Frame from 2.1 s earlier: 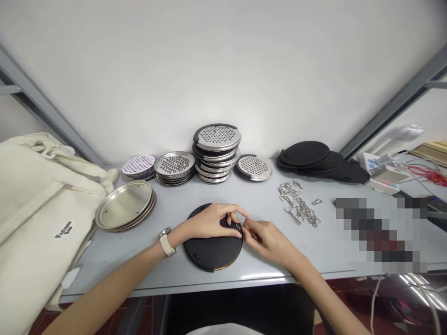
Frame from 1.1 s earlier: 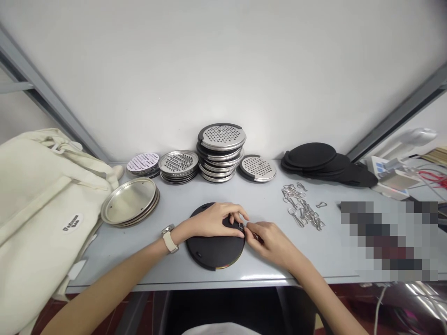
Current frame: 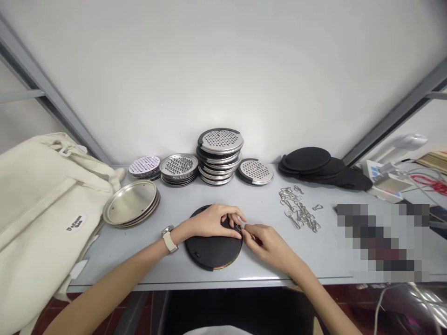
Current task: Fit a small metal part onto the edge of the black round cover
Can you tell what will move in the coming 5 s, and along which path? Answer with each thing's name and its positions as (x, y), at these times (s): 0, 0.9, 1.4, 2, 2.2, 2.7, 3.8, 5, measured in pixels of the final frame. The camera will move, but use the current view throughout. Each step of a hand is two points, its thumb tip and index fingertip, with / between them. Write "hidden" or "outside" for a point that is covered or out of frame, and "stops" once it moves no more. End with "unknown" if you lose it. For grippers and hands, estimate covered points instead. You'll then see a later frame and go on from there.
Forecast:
small metal snap hook: (239, 228) (241, 228) (242, 226) (241, 227) (241, 227) (240, 226) (231, 203) (230, 204)
left hand: (240, 239)/(247, 223) (242, 238)/(248, 224) (241, 239)/(249, 226) (241, 239)/(249, 226) (241, 239)/(249, 225) (241, 236)/(249, 221) (231, 205)/(234, 198) (231, 205)/(228, 205)
right hand: (244, 232)/(251, 246) (245, 233)/(246, 240) (244, 234)/(246, 243) (244, 234)/(246, 243) (245, 234)/(246, 243) (245, 233)/(244, 237) (235, 208)/(236, 213) (235, 205)/(237, 213)

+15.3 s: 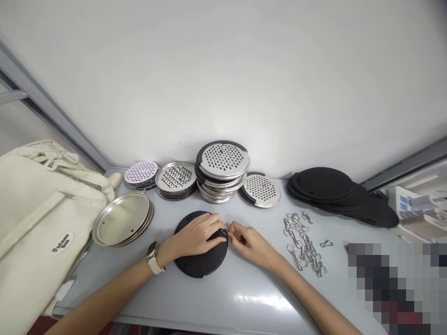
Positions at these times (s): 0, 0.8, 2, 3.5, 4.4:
left hand: (224, 239)/(226, 231) (224, 240)/(227, 232) (223, 238)/(228, 229) (224, 241)/(227, 233) (225, 240)/(221, 240)

